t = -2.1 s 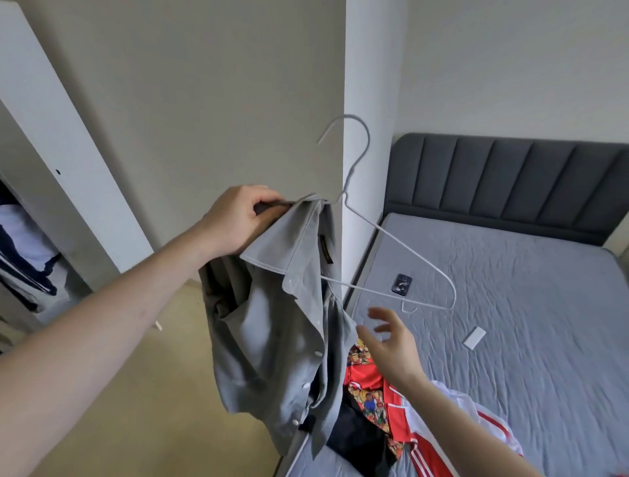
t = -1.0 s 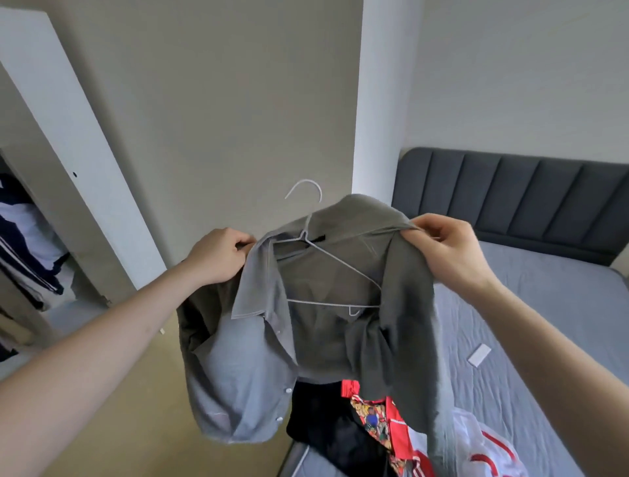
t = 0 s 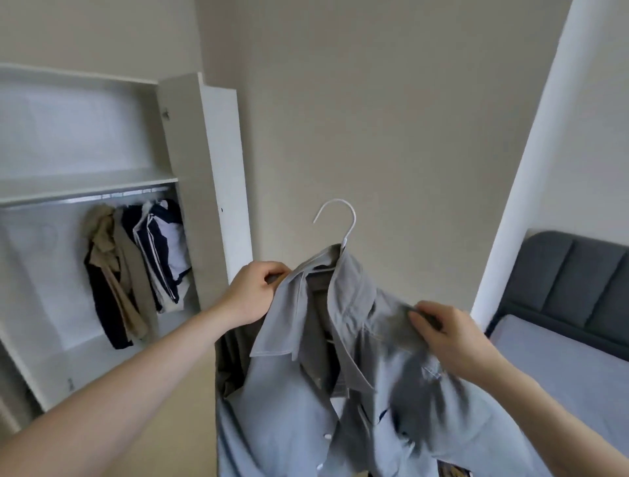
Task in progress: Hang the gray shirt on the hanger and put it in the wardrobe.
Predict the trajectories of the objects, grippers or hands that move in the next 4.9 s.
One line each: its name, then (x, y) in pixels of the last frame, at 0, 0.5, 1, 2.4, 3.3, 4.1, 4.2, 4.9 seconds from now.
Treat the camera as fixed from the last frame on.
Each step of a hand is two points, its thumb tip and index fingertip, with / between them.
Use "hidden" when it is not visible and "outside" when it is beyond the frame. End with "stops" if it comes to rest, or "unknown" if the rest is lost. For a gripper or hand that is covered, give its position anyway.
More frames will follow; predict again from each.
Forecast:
gray collared shirt: (334, 384) (215, 347) (167, 308) (82, 274) (80, 276) (74, 272) (74, 271) (95, 265)
white wire hanger: (342, 251) (198, 237) (141, 219) (65, 214) (50, 227) hidden hidden hidden
left hand: (289, 275)/(298, 284) (184, 280)/(179, 280) (126, 261)/(121, 256) (64, 233)/(67, 239) (55, 242)/(59, 245) (58, 238)/(62, 238) (61, 235)/(64, 237) (86, 219)/(89, 222)
right hand: (412, 313)/(423, 333) (246, 296)/(256, 311) (180, 265)/(183, 279) (113, 241)/(113, 240) (90, 239)/(88, 230) (100, 238)/(90, 231) (103, 238)/(96, 232) (113, 234)/(115, 235)

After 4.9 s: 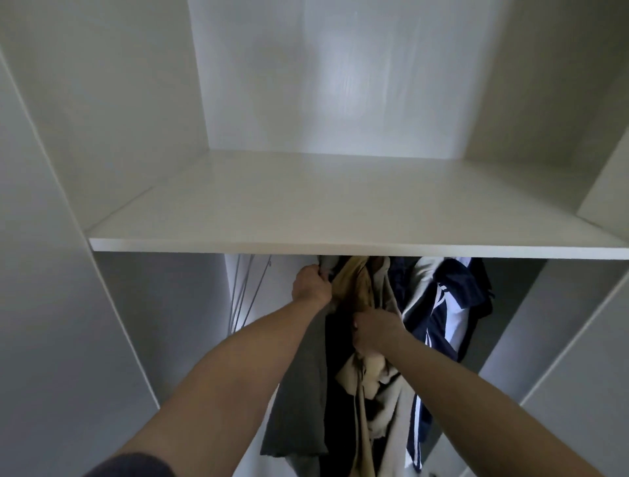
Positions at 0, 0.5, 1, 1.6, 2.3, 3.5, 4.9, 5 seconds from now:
gray collared shirt: (303, 384) (309, 383) (283, 375) stops
white wire hanger: (258, 290) (258, 290) (258, 290) (264, 302) (292, 292) (280, 289) (271, 288) (272, 286)
left hand: (321, 272)/(324, 283) (336, 284)/(321, 272) (261, 316)/(250, 292) (253, 305)/(258, 309) (283, 287)/(283, 295) (284, 310)/(286, 319) (278, 308)/(280, 314) (277, 304)/(279, 311)
right hand: (359, 337)/(361, 331) (352, 343)/(350, 326) (336, 344)/(335, 330) (338, 360)/(336, 338) (361, 427)/(356, 411) outside (316, 378)/(318, 356) (312, 384)/(313, 359)

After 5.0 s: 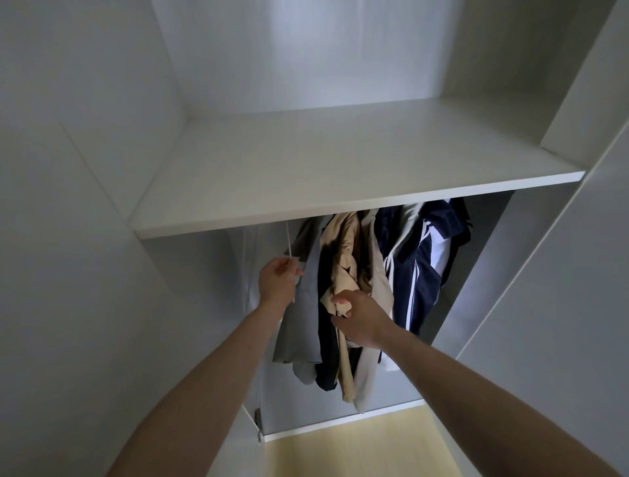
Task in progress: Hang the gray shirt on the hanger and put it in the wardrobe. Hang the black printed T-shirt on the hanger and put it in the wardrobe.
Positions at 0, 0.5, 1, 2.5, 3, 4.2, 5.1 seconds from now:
white wire hanger: (290, 246) (298, 254) (292, 243) (287, 247) (289, 233) outside hidden
left hand: (292, 260)/(296, 266) (295, 260)/(299, 261) (245, 288)/(246, 271) (262, 301)/(262, 303) (262, 288)/(261, 287) outside/(360, 455) unknown
right hand: (333, 316)/(331, 299) (321, 274)/(314, 277) (287, 236)/(274, 247) (290, 263)/(285, 272) (292, 238)/(280, 242) outside unknown

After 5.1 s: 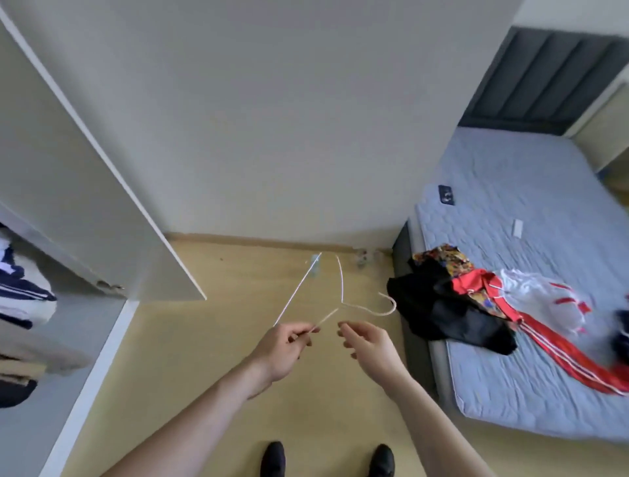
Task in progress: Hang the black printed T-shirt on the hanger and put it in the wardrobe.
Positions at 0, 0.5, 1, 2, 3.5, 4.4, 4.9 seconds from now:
white wire hanger: (322, 305) (518, 344) (573, 318) (530, 288) outside outside outside
black printed T-shirt: (442, 300) (442, 300) (442, 300) (455, 304) outside (620, 355) outside
left hand: (307, 334)/(321, 333) (518, 368)/(507, 370) (488, 303)/(486, 305) (461, 266)/(447, 265) outside (493, 361)/(446, 308) (530, 369)/(506, 354)
right hand: (344, 328)/(337, 328) (501, 343)/(497, 351) (576, 317)/(564, 317) (532, 296)/(527, 288) outside outside outside

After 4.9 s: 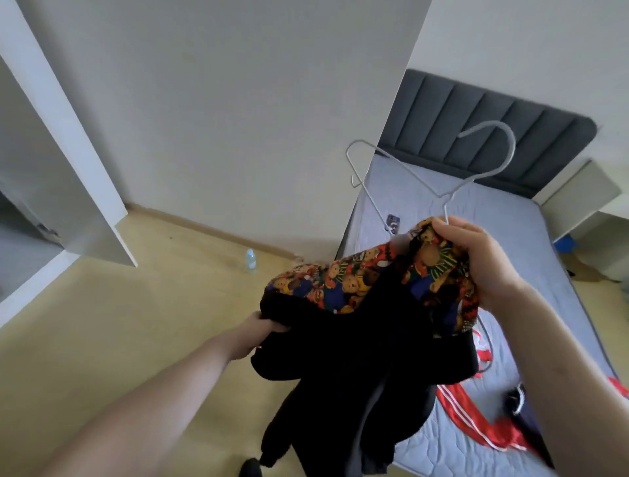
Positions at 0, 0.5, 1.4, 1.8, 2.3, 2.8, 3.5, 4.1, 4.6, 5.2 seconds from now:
white wire hanger: (432, 207) (446, 283) (331, 323) (345, 334) (382, 299) (367, 283) (328, 274) (311, 274) (345, 254) (354, 196)
black printed T-shirt: (364, 344) (294, 318) (283, 415) (275, 417) (291, 359) (216, 333) (224, 323) (250, 312) (269, 286) (278, 301)
left hand: (290, 333)/(289, 324) (281, 266)/(286, 249) (262, 381)/(252, 394) (217, 379)/(220, 355) (237, 282)/(254, 287) (238, 238)/(237, 247) (241, 208)/(232, 221) (295, 214)/(288, 227) (306, 223)/(303, 226) (296, 177)/(301, 185)
right hand: (430, 224)/(426, 234) (415, 284)/(420, 282) (337, 358)/(336, 349) (343, 372)/(351, 355) (383, 323)/(390, 326) (383, 264)/(365, 281) (346, 256)/(336, 270) (318, 268)/(320, 300) (350, 250)/(336, 273) (352, 284)/(340, 273)

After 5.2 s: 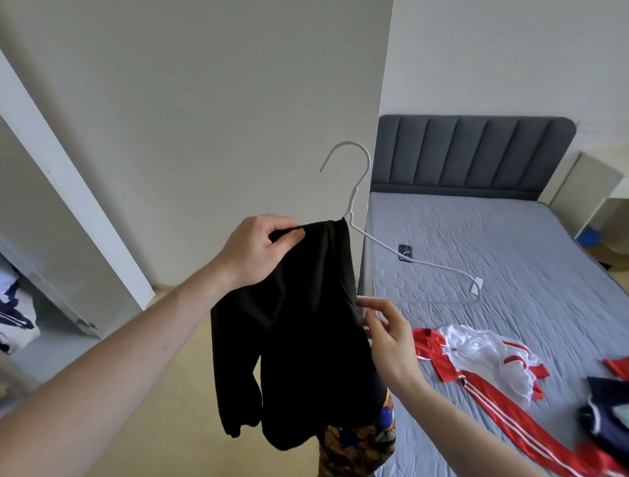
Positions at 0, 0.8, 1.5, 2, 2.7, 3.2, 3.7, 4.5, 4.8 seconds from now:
white wire hanger: (351, 236) (308, 235) (317, 221) (300, 215) (84, 234) outside outside outside outside
black printed T-shirt: (305, 339) (303, 330) (309, 308) (309, 279) (136, 303) outside outside outside outside
left hand: (300, 230)/(305, 236) (261, 241)/(264, 245) (280, 234)/(266, 255) (261, 228)/(260, 247) (49, 252)/(68, 244) outside outside outside outside
right hand: (369, 313)/(355, 305) (423, 297)/(430, 305) (334, 296)/(320, 286) (369, 221)/(359, 210) (182, 238)/(195, 247) (27, 251)/(42, 264) outside outside outside

